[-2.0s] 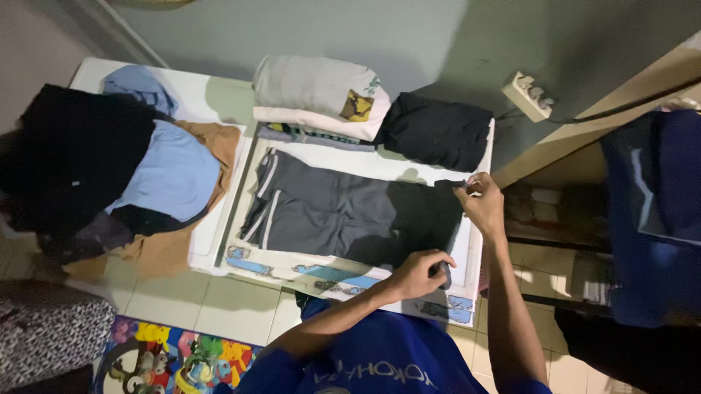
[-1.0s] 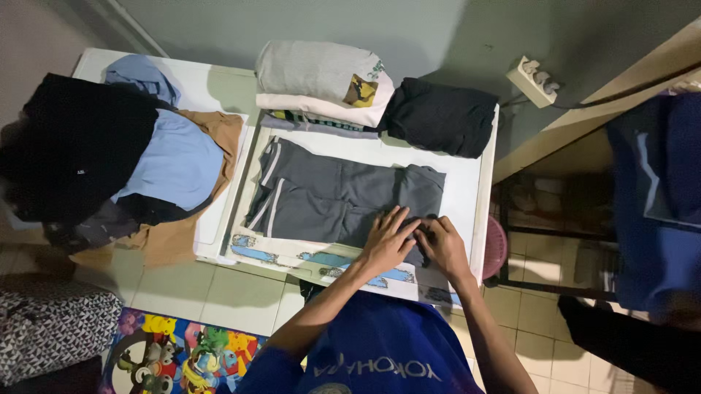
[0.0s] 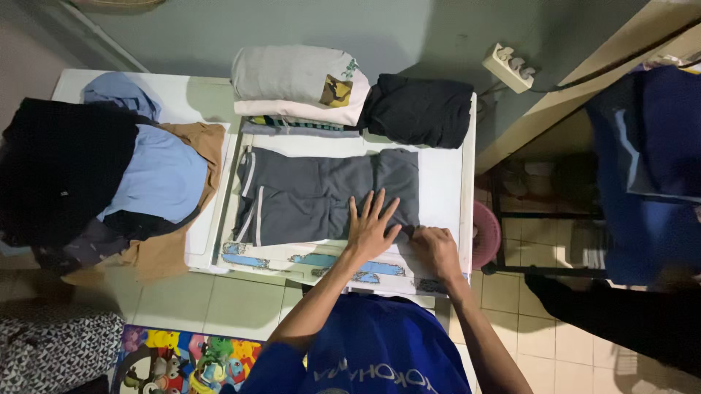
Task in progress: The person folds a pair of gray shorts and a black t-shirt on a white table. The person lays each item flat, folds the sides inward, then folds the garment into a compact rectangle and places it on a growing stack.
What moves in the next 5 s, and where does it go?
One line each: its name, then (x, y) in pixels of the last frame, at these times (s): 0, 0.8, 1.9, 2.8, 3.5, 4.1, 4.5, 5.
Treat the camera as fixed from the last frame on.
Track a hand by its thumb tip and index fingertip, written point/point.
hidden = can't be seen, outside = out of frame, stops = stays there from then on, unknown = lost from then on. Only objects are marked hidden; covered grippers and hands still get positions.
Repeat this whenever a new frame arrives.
left hand: (399, 227)/(397, 199) (419, 222)/(418, 194) (418, 222)/(415, 200) (419, 222)/(417, 198) (419, 235)/(416, 230) (406, 264)/(413, 246) (403, 252)/(414, 240) (402, 250)/(410, 240)
right hand: (416, 240)/(415, 233) (428, 179)/(428, 175) (406, 180)/(413, 163) (409, 169)/(409, 163) (410, 172)/(415, 163) (412, 175)/(415, 165) (413, 201)/(419, 184) (419, 209)/(417, 201)

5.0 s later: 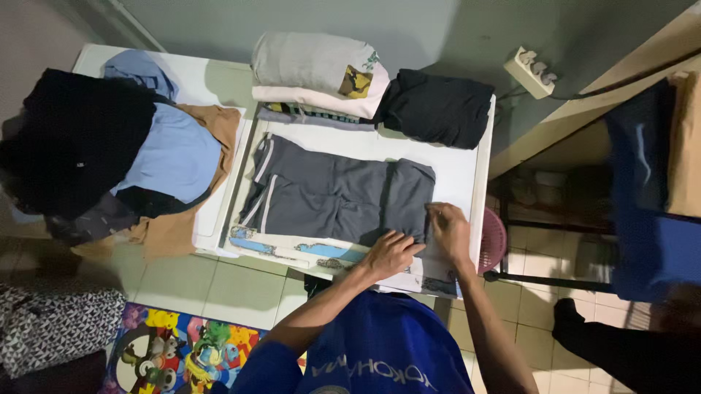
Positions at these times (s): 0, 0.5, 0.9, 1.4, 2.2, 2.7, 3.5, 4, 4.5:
gray shorts with white stripes: (341, 198) (340, 199) (344, 199) (344, 201) (344, 201) (345, 199) (338, 209) (364, 207) (348, 207)
left hand: (411, 255)/(421, 245) (424, 252)/(427, 228) (424, 254)/(427, 228) (422, 259)/(427, 234) (410, 173)/(412, 161) (412, 178)/(414, 169) (421, 254)/(420, 230) (431, 241)/(433, 205) (380, 237)/(377, 213)
right hand: (433, 214)/(431, 206) (439, 182)/(439, 180) (441, 175)/(441, 172) (438, 170)/(438, 167) (429, 173)/(435, 171) (433, 177)/(436, 171) (423, 201)/(439, 182) (441, 185)/(456, 167) (399, 200)/(396, 191)

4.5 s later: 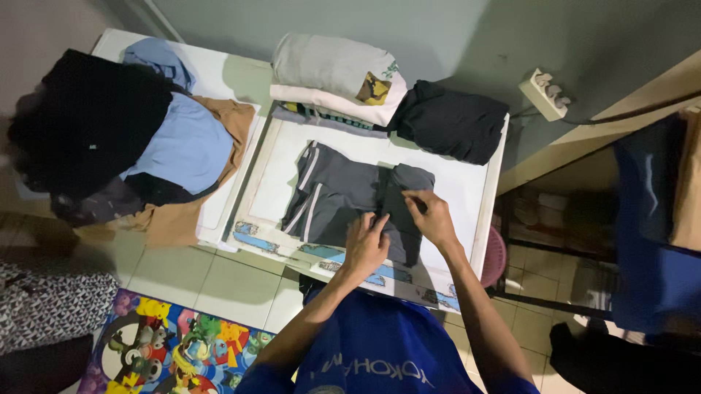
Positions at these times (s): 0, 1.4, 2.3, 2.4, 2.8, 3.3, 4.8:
gray shorts with white stripes: (357, 205) (364, 206) (406, 206) stops
left hand: (387, 236)/(385, 213) (391, 253)/(373, 217) (396, 238)/(401, 215) (395, 235)/(400, 213) (398, 234)/(402, 205) (398, 227)/(396, 197) (407, 164)/(400, 162)
right hand: (408, 201)/(406, 192) (390, 223)/(376, 200) (409, 233)/(419, 209) (408, 232)/(419, 209) (405, 234)/(415, 210) (405, 234)/(412, 211) (408, 221)/(410, 215)

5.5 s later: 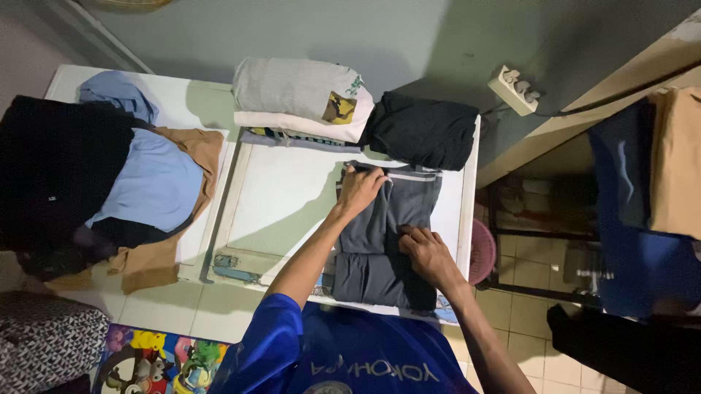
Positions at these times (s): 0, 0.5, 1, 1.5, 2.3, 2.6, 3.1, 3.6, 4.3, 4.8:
gray shorts with white stripes: (389, 232) (389, 232) (389, 232) (388, 232) (386, 250) (389, 243) (388, 230) stops
left hand: (387, 178)/(381, 178) (387, 178)/(382, 176) (387, 178)/(385, 169) (383, 247)/(385, 236) (352, 280)/(339, 265) (351, 270)/(348, 256) (346, 252)/(342, 238) (350, 281)/(353, 264) (365, 249)/(366, 242) (361, 244)/(360, 241)
right hand: (411, 249)/(405, 245) (400, 256)/(403, 245) (391, 245)/(394, 230) (391, 266)/(393, 243) (419, 284)/(439, 272) (426, 276)/(435, 277) (429, 256)/(439, 251) (392, 296)/(390, 285) (428, 259)/(438, 250) (433, 258)/(437, 260)

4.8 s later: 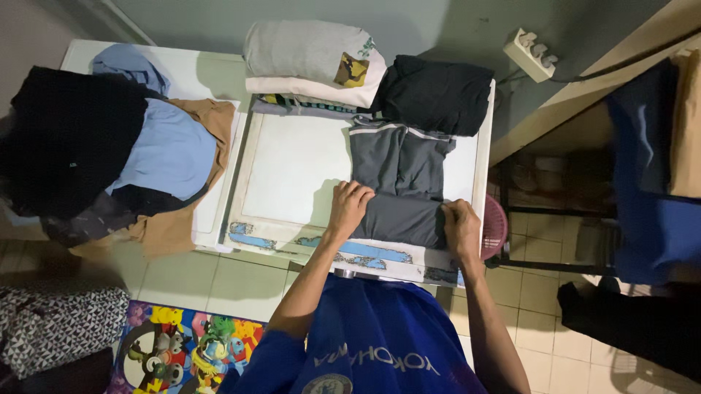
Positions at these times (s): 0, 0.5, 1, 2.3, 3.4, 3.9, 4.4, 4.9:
gray shorts with white stripes: (399, 184) (400, 176) (400, 175) (392, 176) (396, 172) (400, 173) (392, 173) (392, 172)
left hand: (373, 195)/(371, 192) (376, 201)/(377, 186) (370, 197)/(370, 184) (360, 206)/(365, 186) (397, 221)/(407, 202) (385, 238)/(397, 208) (374, 233)/(376, 195) (372, 223)/(375, 196)
right hand: (444, 207)/(448, 209) (398, 196)/(402, 192) (400, 193)/(402, 191) (418, 208)/(419, 194) (433, 217)/(436, 209) (404, 223)/(411, 200) (397, 232)/(415, 194) (418, 233)/(413, 202)

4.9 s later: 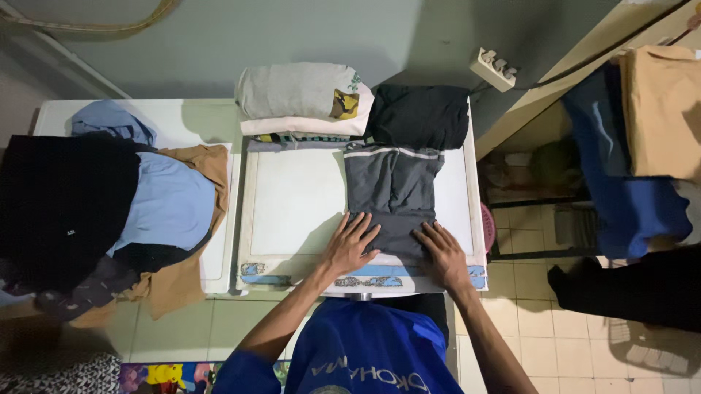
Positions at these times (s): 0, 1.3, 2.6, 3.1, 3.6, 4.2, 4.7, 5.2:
left hand: (377, 253)/(378, 226) (359, 202)/(350, 193) (392, 224)/(391, 198) (382, 242)/(396, 201) (386, 246)/(392, 204) (386, 239)/(391, 201) (365, 240)/(372, 210) (370, 202)/(358, 189)
right hand: (423, 258)/(416, 230) (431, 208)/(439, 200) (405, 222)/(414, 197) (408, 243)/(414, 206) (385, 236)/(397, 203) (414, 240)/(414, 209) (422, 241)/(422, 212) (439, 205)/(449, 194)

